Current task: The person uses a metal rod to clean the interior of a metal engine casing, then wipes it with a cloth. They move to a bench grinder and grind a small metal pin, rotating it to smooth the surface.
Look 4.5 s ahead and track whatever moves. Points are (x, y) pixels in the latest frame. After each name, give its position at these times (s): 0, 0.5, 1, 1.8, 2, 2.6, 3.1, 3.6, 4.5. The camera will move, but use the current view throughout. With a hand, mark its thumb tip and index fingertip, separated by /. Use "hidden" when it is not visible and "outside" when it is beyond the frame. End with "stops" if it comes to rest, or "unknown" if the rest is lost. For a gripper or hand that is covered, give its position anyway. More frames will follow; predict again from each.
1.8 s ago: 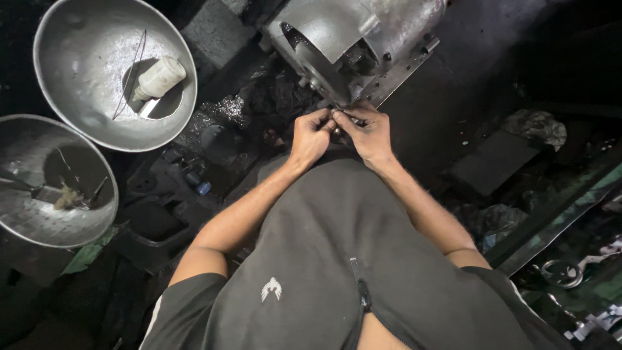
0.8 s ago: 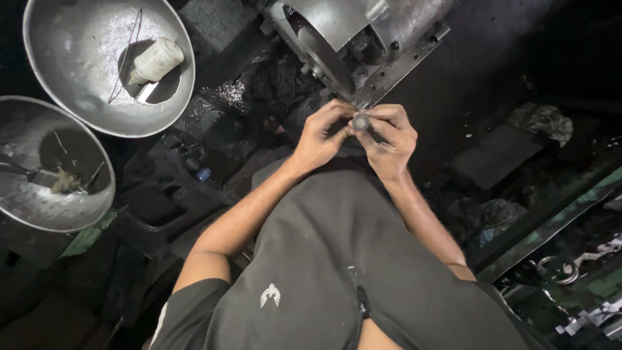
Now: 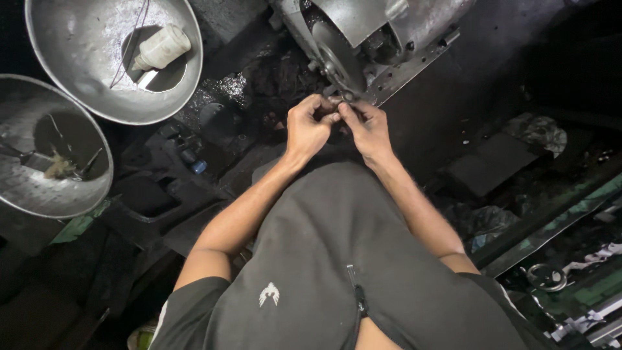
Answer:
small metal pin with round head: (346, 99) (343, 99) (340, 97) (369, 119) (364, 124) (345, 102) stops
left hand: (337, 113)/(331, 110) (340, 111)/(336, 104) (338, 110)/(336, 104) (358, 123)/(359, 117) (358, 128)/(357, 122) (344, 116)/(345, 112) (343, 112)/(346, 109) (345, 112)/(348, 111) (351, 109)/(355, 113)
right hand: (342, 107)/(336, 102) (345, 103)/(338, 100) (345, 102)/(338, 98) (361, 121)/(367, 115) (357, 125)/(365, 118) (348, 106)/(339, 103) (348, 104)/(344, 101) (350, 104)/(348, 99) (352, 101)/(354, 96)

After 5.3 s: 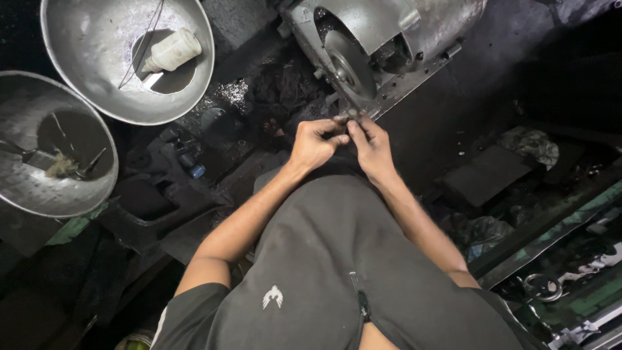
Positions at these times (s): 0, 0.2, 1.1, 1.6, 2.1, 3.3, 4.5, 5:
left hand: (346, 137)/(345, 128) (346, 131)/(344, 122) (350, 126)/(349, 121) (348, 125)/(350, 122) (348, 123)/(351, 120) (350, 121)/(354, 120) (351, 119)/(357, 122) (358, 126)/(364, 127)
right hand: (351, 122)/(342, 119) (352, 117)/(342, 116) (356, 114)/(348, 113) (355, 113)/(350, 110) (355, 112)/(350, 108) (356, 110)/(354, 107) (357, 110)/(357, 105) (362, 116)/(366, 111)

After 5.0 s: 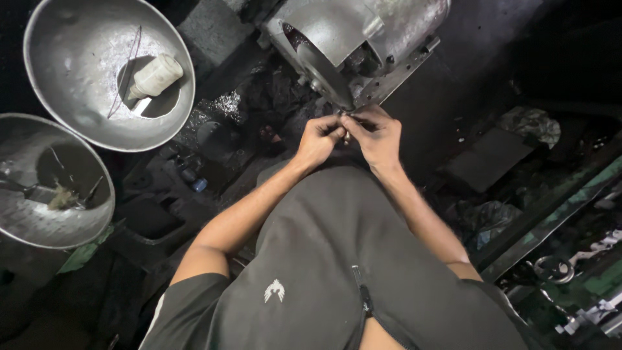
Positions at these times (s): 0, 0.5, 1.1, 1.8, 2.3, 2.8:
small metal pin with round head: (344, 121) (339, 126) (338, 113) (336, 113) (340, 113) (353, 151)
left hand: (344, 129)/(350, 130) (346, 140)/(346, 129) (337, 127)/(336, 121) (337, 124)/(339, 122) (342, 124)/(348, 124) (345, 144)/(354, 143)
right hand: (345, 120)/(349, 115) (340, 132)/(342, 123) (340, 115)/(331, 114) (339, 114)/(334, 112) (343, 115)/(341, 112) (349, 150)/(357, 143)

